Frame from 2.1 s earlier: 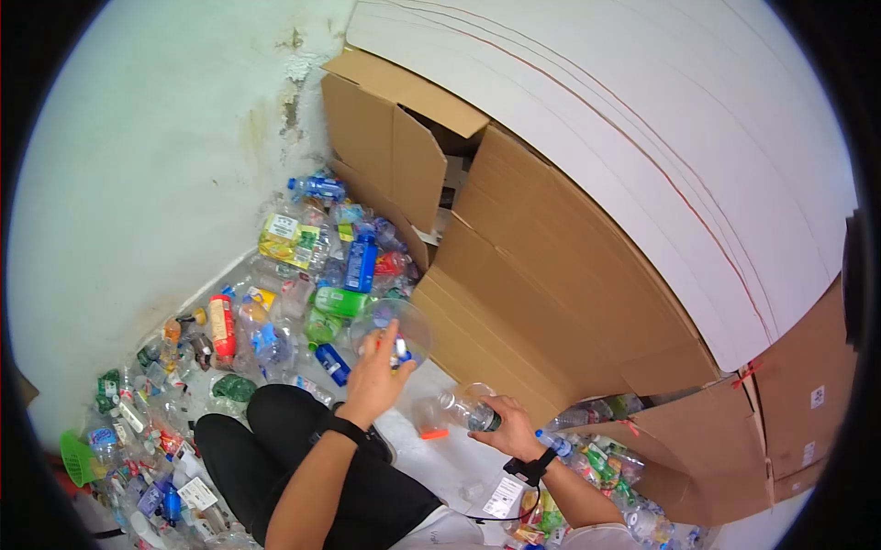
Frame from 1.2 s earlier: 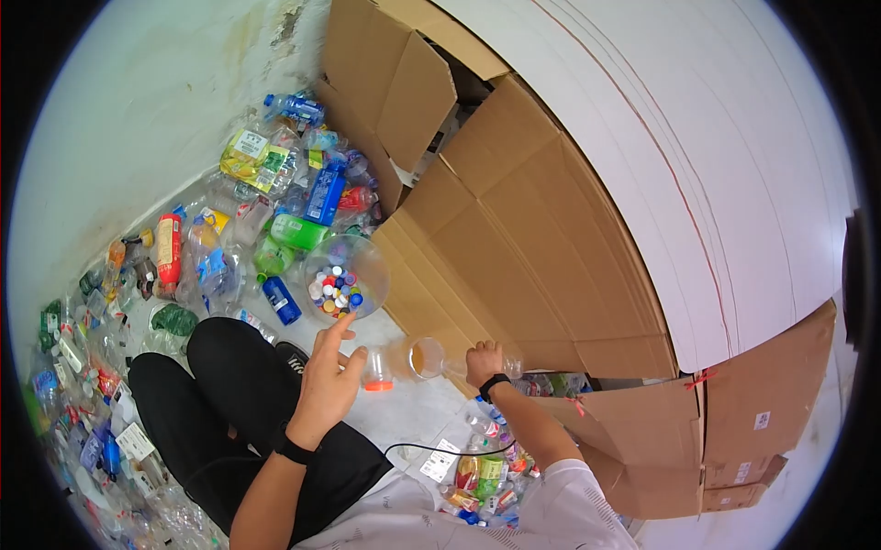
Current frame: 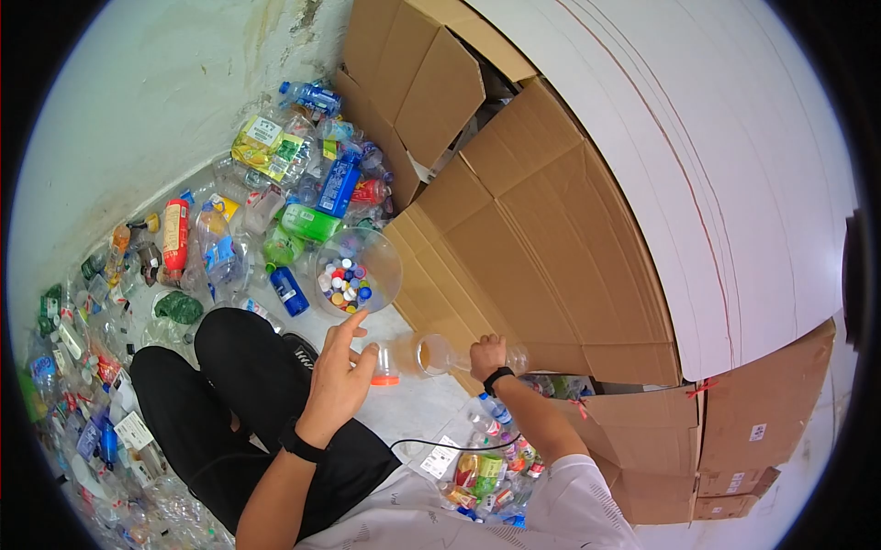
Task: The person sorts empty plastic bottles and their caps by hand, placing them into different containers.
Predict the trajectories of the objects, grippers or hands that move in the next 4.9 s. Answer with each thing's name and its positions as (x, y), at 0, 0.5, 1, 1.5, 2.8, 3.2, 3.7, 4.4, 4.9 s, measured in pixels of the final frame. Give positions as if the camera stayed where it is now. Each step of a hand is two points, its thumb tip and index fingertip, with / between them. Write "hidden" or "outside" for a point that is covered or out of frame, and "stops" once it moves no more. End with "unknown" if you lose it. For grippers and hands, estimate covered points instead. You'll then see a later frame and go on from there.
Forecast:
clear bottle with dark green label: (486, 360) (490, 367) (458, 385) (372, 301) (297, 192) stops
clear plastic bottle: hidden hidden hidden hidden hidden hidden hidden (78, 335) (205, 239)
left hand: (375, 349)/(365, 314) (375, 352)/(365, 317) (375, 354)/(364, 318) (348, 373)/(339, 325) (72, 406)/(63, 393) (87, 372)/(78, 375) unknown
right hand: (480, 360)/(480, 353) (485, 368)/(485, 357) (454, 392)/(471, 373) (380, 331)/(390, 300) (412, 394)/(421, 369) (431, 398)/(435, 380) unknown

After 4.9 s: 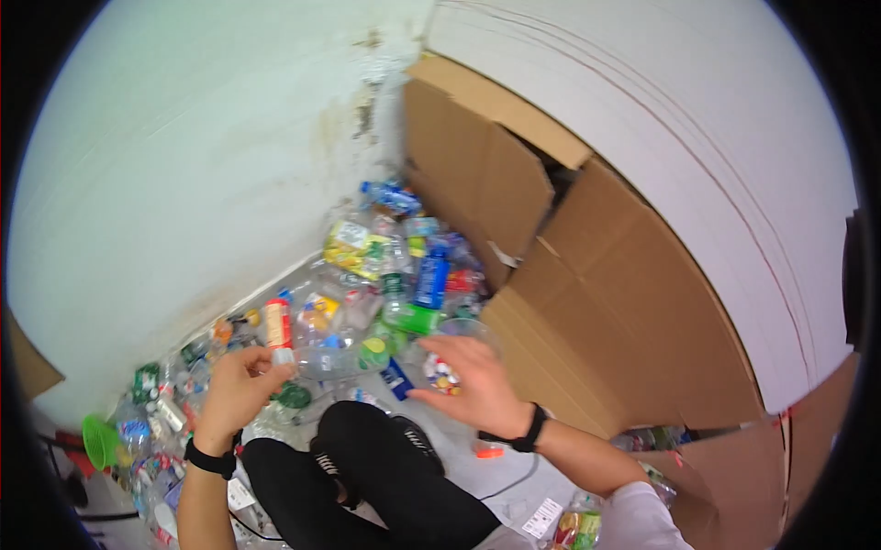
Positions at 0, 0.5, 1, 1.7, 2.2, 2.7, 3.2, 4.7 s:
clear plastic bottle: (325, 362) (493, 418) (525, 450) (547, 436) (574, 444) (576, 429) (576, 430) hidden
white bottle cap: (282, 357) (398, 413) (510, 448) (485, 391) hidden hidden hidden hidden
left hand: (289, 370)/(281, 370) (488, 429)/(468, 410) (515, 460)/(522, 429) (499, 401)/(490, 382) (497, 414)/(481, 376) (495, 433)/(483, 395) (489, 434)/(477, 397) (217, 510)/(190, 481)
right hand: (424, 394)/(432, 345) (487, 440)/(498, 401) (513, 474)/(514, 441) (535, 454)/(547, 427) (564, 452)/(572, 436) (569, 427)/(569, 423) (571, 430)/(572, 424) (467, 363)/(486, 322)

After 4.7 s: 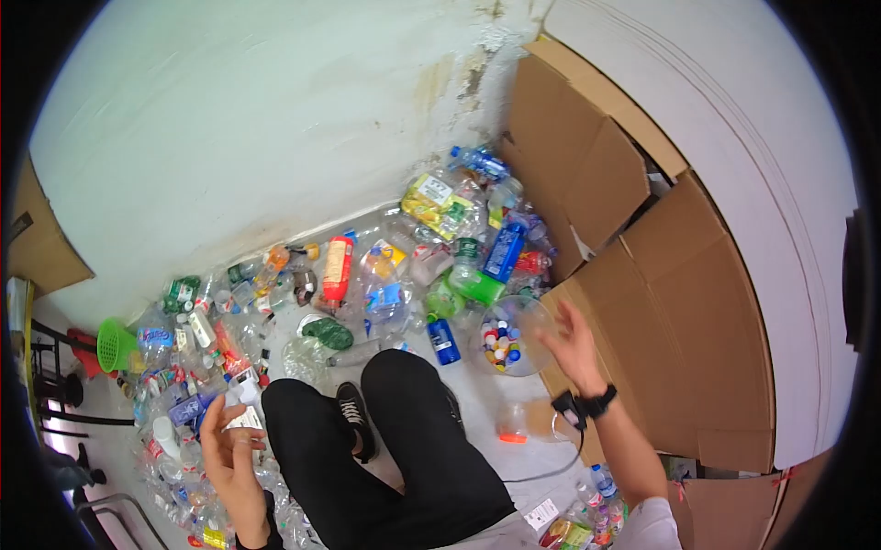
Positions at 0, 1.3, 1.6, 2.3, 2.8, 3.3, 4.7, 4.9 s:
clear bottle with white label and teal band: (201, 329) (201, 329) (201, 329) (201, 326) (234, 301) (404, 289) (585, 426) (586, 429)
white bottle cap: hidden hidden hidden (183, 317) (218, 299) (336, 246) (564, 384) (568, 387)
left hand: (244, 435)/(221, 397) (183, 341)/(177, 340) (203, 341)/(197, 349) (213, 335)/(196, 341) (227, 323)/(218, 300) (386, 320)/(412, 295) (584, 406)/(599, 376) (592, 406)/(599, 380)
right hand: (538, 336)/(562, 301) (531, 434)/(541, 419) (549, 455)/(551, 446) (573, 481)/(576, 473) (547, 435)/(557, 420) (484, 344)/(496, 297) (567, 453)/(577, 404) (566, 453)/(578, 409)

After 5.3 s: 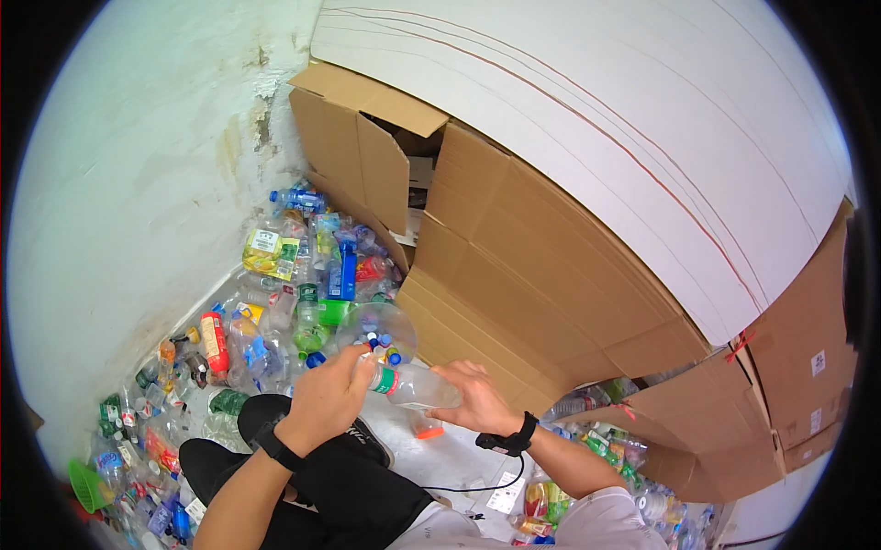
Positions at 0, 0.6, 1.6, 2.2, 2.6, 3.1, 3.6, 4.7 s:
clear bottle with white label and teal band: (416, 388) (420, 386) (485, 408) (510, 408) (510, 402) (511, 402) (490, 406) (325, 224)
left hand: (371, 367)/(363, 356) (384, 360)/(376, 347) (345, 333)/(341, 314) (346, 393)/(354, 373) (341, 397)/(347, 378) (338, 397)/(345, 379) (314, 406)/(321, 387) (160, 526)/(154, 510)
right hand: (435, 413)/(435, 371) (438, 412)/(439, 372) (493, 432)/(502, 407) (518, 415)/(520, 405) (515, 404)/(517, 394) (517, 407)/(519, 395) (487, 433)/(496, 416) (435, 411)/(440, 381)

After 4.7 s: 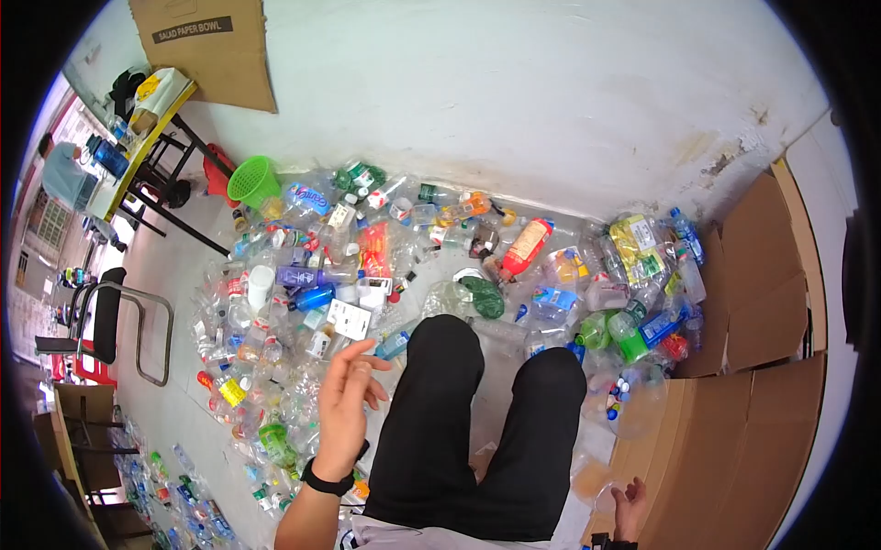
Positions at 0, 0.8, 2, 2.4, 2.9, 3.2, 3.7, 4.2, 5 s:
clear water bottle with red and white label: hidden hidden (275, 339) (276, 340) (273, 328) (335, 245) (724, 346) (701, 469) (652, 510)
red bottle cap: hidden hidden hidden hidden (290, 303) (370, 196) (768, 333) (726, 453) (681, 472)
left hand: (366, 367)/(376, 344) (312, 373)/(296, 363) (285, 349)/(261, 350) (282, 348)/(263, 348) (263, 337)/(264, 344) (306, 271)/(317, 259) (694, 373)/(696, 333) (679, 478)/(697, 437) (666, 503)/(674, 489)
right hand: (615, 492)/(637, 478) (605, 500)/(623, 490) (609, 521)/(620, 511) (616, 513)/(619, 511) (615, 486)/(630, 477) (655, 449)/(668, 438) (726, 434)/(722, 406) (690, 475)/(708, 458) (638, 519)/(661, 496)

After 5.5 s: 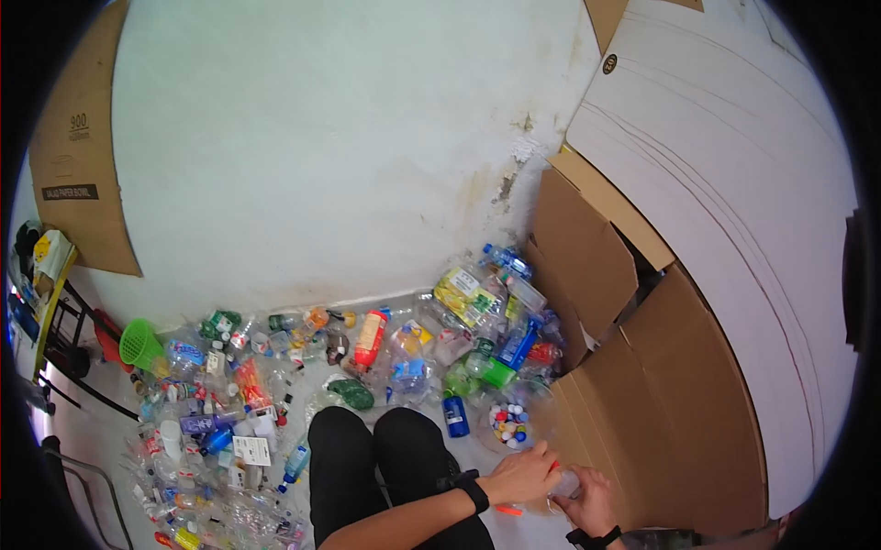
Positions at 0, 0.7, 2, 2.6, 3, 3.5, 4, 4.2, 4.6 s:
clear water bottle with red and white label: (566, 483) (560, 483) (601, 502) (597, 502) (557, 489) hidden hidden hidden hidden
left hand: (558, 470)/(554, 456) (556, 465)/(551, 461) (532, 451)/(531, 422) (530, 450)/(531, 422) (509, 439)/(509, 405) (363, 456)/(355, 413) (269, 503)/(259, 489) (264, 513)/(253, 503) (220, 525)/(209, 512)
right hand: (555, 500)/(573, 471) (554, 500)/(572, 471) (599, 499)/(601, 496) (593, 510)/(598, 500) (552, 501)/(569, 484) (557, 386)/(581, 348) (553, 493)/(569, 468) (552, 499)/(566, 475) (554, 502)/(569, 478)

